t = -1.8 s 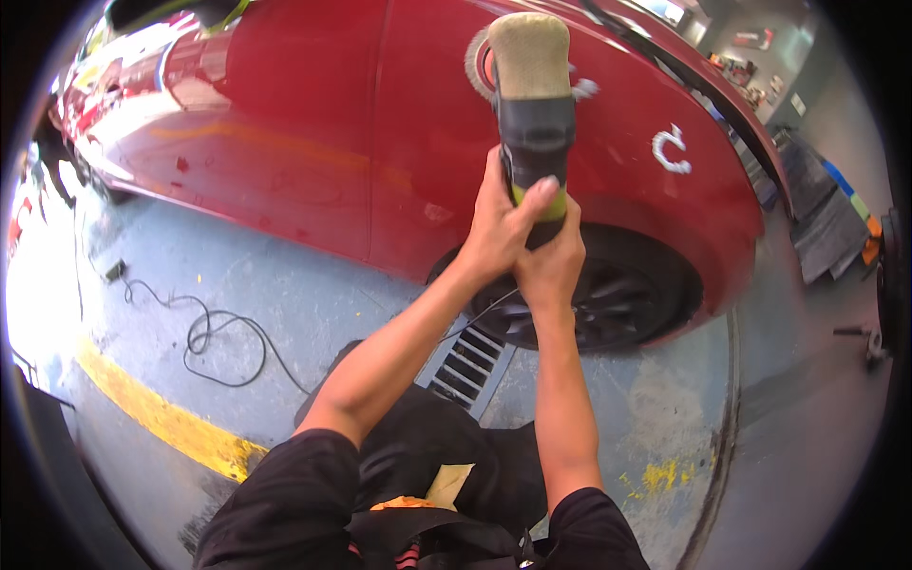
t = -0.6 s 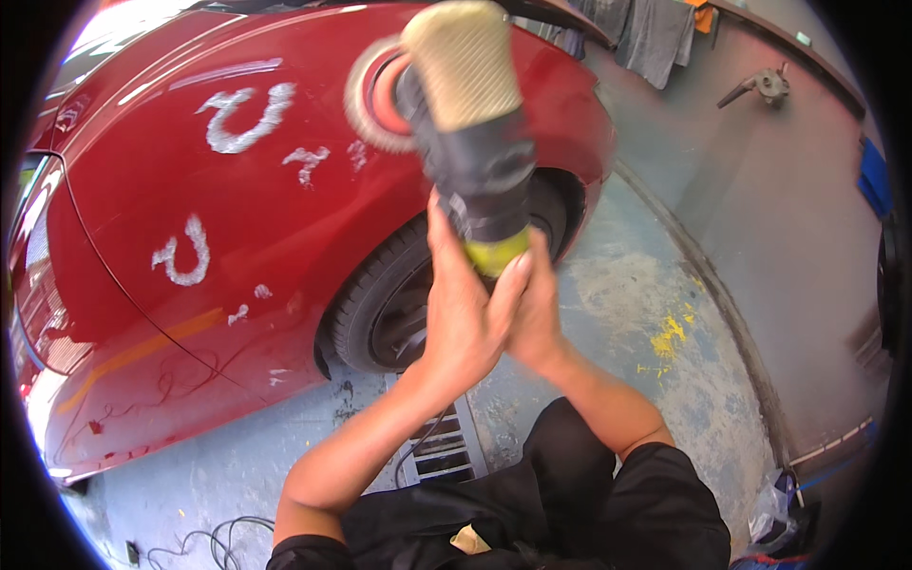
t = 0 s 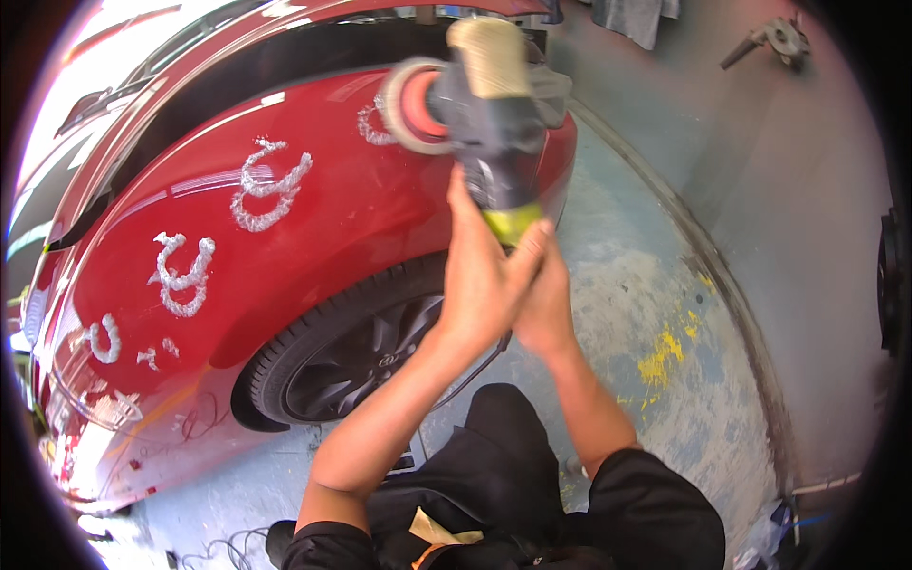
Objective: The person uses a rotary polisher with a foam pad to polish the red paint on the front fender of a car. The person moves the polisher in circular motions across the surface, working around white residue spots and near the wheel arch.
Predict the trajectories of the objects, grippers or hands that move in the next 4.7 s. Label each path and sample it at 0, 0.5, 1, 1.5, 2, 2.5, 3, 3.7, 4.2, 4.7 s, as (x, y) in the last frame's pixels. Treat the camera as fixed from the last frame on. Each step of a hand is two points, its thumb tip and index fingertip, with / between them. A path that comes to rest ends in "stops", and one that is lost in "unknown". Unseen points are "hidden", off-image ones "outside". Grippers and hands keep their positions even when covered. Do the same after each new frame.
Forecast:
black and green rotary polisher: (494, 135) (537, 294) (282, 366) (579, 195) (574, 260) (555, 291) (510, 280) (300, 395) (301, 440) (316, 452)
left hand: (543, 228)/(464, 163) (530, 364)/(499, 298) (381, 392)/(338, 365) (371, 296)/(265, 264) (359, 293)/(250, 268) (355, 287)/(249, 265) (498, 400)/(466, 328) (306, 484)/(307, 411) (269, 497)/(266, 446) (293, 454)/(309, 450)
right hand: (479, 272)/(508, 230) (481, 360)/(481, 334) (357, 399)/(363, 342) (520, 272)/(547, 248) (535, 300)/(540, 294) (506, 331)/(518, 323) (450, 403)/(481, 345) (380, 500)/(351, 423) (374, 481)/(349, 438) (370, 453)/(324, 435)

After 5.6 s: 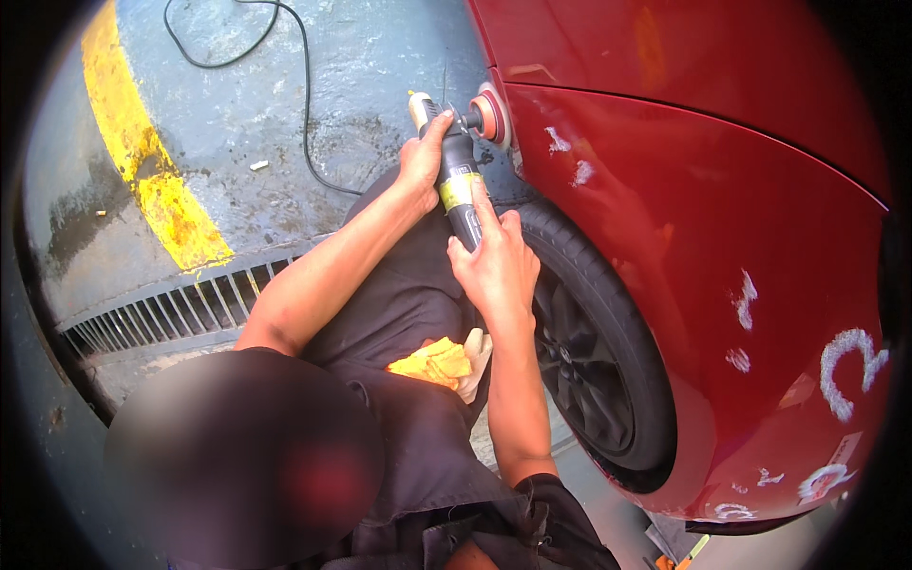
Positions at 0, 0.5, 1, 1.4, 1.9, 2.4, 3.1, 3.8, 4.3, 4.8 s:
black and green rotary polisher: (456, 157) (456, 143) (487, 207) (503, 187) (490, 206) (658, 305) (798, 456) hidden (755, 523) hidden
left hand: (450, 117)/(456, 142) (454, 100)/(438, 116) (497, 190)/(460, 178) (535, 199)/(468, 132) (501, 186)/(464, 151) (679, 353)/(712, 225) unknown
right hand: (460, 250)/(483, 188) (462, 233)/(487, 173) (491, 307)/(520, 260) (498, 307)/(537, 260) (483, 299)/(519, 255) (536, 356)/(628, 350) (602, 430)/(721, 425) (715, 503)/(820, 425) (644, 536)/(709, 480) unknown

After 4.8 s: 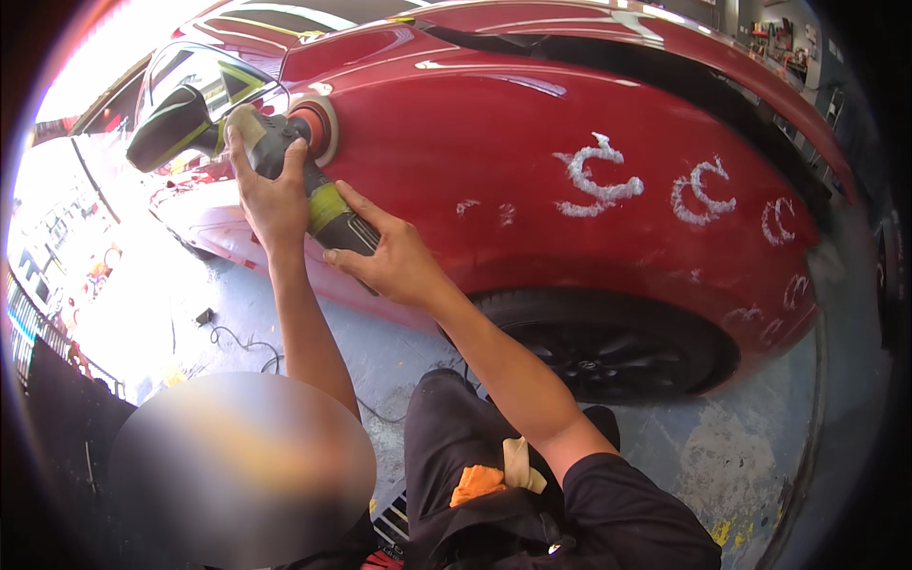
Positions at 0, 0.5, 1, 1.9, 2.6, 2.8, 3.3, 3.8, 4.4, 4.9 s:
black and green rotary polisher: (296, 171) (405, 175) (816, 309) (627, 164) (820, 260) (791, 219) (520, 152) (773, 308) (799, 348) (730, 344)
left hand: (298, 141)/(236, 126) (406, 215)/(379, 186) (802, 375)/(788, 317) (640, 233)/(618, 204) (821, 318)/(792, 275) (794, 287)/(756, 243) (537, 202)/(527, 182) (768, 373)/(749, 325) (792, 399)/(779, 357) (727, 405)/(716, 354)
right hand: (334, 264)/(348, 188) (431, 313)/(464, 225) (771, 397)/(777, 360) (630, 309)/(659, 236) (800, 350)/(794, 310) (766, 325)/(771, 285) (549, 285)/(580, 206) (742, 407)/(758, 365) (767, 418)/(761, 388) (703, 431)/(711, 383)

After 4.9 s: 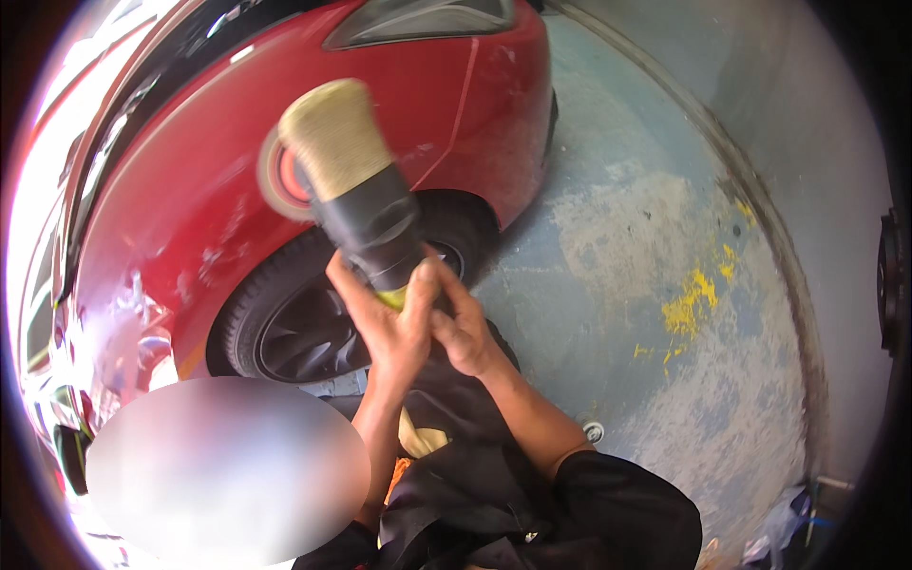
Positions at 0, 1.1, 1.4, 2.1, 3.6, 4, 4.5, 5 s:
black and green rotary polisher: (363, 211) (349, 276) (313, 315) (263, 374) (275, 383) (271, 394) (273, 416) (264, 426)
left hand: (424, 265)/(358, 238) (381, 343)/(321, 298) (350, 366)/(316, 319) (291, 394)/(282, 369) (286, 386)/(279, 384) (280, 387)/(275, 385) (276, 411)/(286, 393) (267, 421)/(275, 405)
right hand: (427, 315)/(423, 245) (374, 367)/(358, 317) (340, 387)/(333, 329) (300, 408)/(283, 354) (313, 409)/(288, 369) (309, 405)/(281, 376) (313, 411)/(278, 398) (303, 425)/(270, 409)

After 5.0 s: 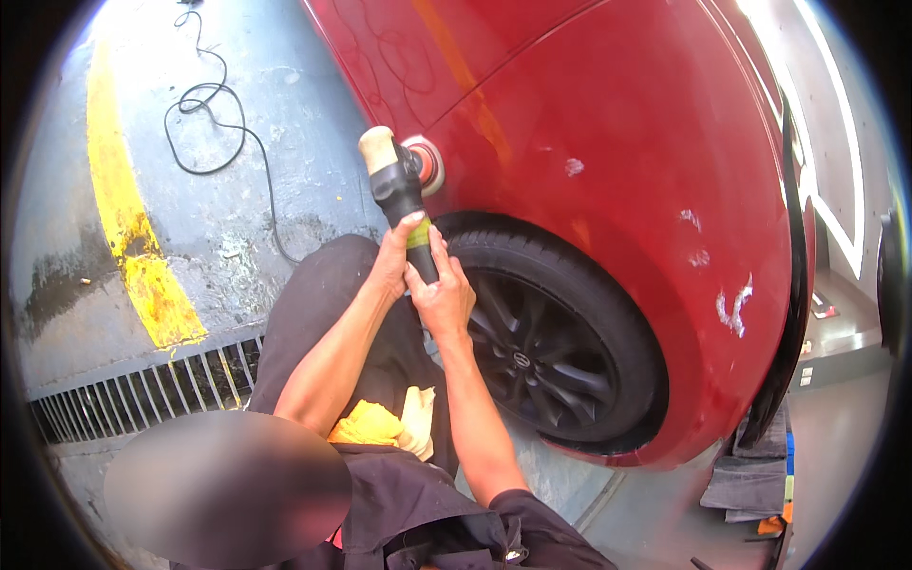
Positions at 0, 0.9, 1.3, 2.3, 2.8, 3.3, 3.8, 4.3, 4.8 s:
black and green rotary polisher: (400, 192) (440, 204) (512, 221) (606, 20) outside (716, 77) (742, 106) (703, 150) (557, 60)
left hand: (418, 211)/(431, 223) (474, 250)/(475, 250) (516, 286)/(508, 265) (624, 85)/(599, 80) (641, 34)/(611, 29) (700, 114)/(667, 96) (732, 166)/(701, 147) (695, 223)/(671, 190) (558, 113)/(552, 131)
right hand: (405, 268)/(437, 225) (441, 296)/(486, 254) (453, 307)/(500, 280) (524, 115)/(599, 101) (567, 61)/(642, 65) (626, 118)/(669, 125) (645, 159)/(683, 160) (590, 198)/(645, 204) (487, 180)/(567, 146)

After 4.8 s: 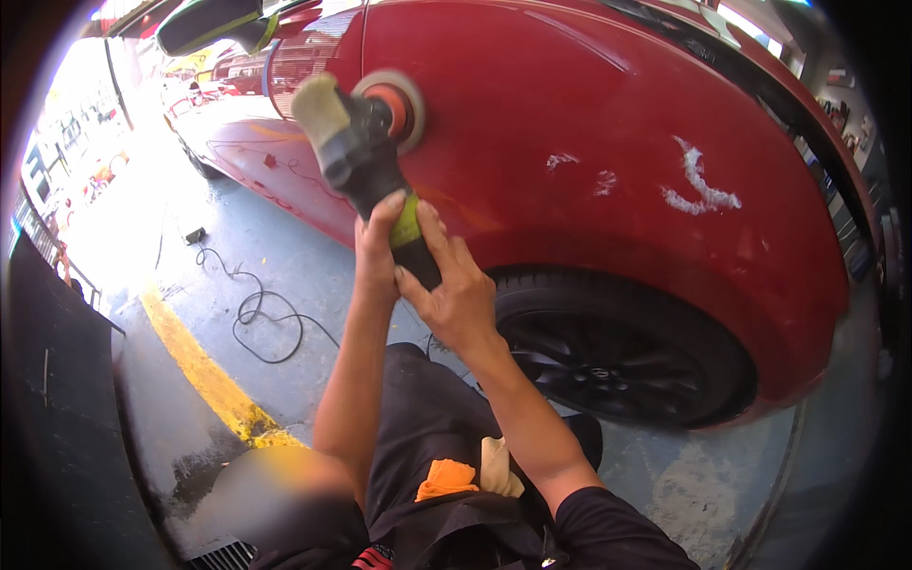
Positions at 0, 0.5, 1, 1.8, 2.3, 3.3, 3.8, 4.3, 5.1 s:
black and green rotary polisher: (365, 164) (370, 53) (378, 221) (402, 126) (509, 94) (724, 259) (671, 254) (469, 242) (760, 394)
left hand: (396, 195)/(418, 202) (412, 61)/(422, 78) (403, 223)/(437, 227) (467, 150)/(467, 161) (570, 141)/(554, 155) (722, 351)/(698, 286) (670, 356)/(651, 296) (501, 306)/(511, 267) (741, 456)/(737, 415)
right hand: (400, 275)/(430, 205) (411, 155)/(446, 85) (438, 301)/(437, 227) (449, 248)/(490, 167) (500, 248)/(569, 170) (632, 383)/(686, 337) (591, 389)/(652, 331) (497, 360)/(541, 294) (684, 471)/(697, 430)

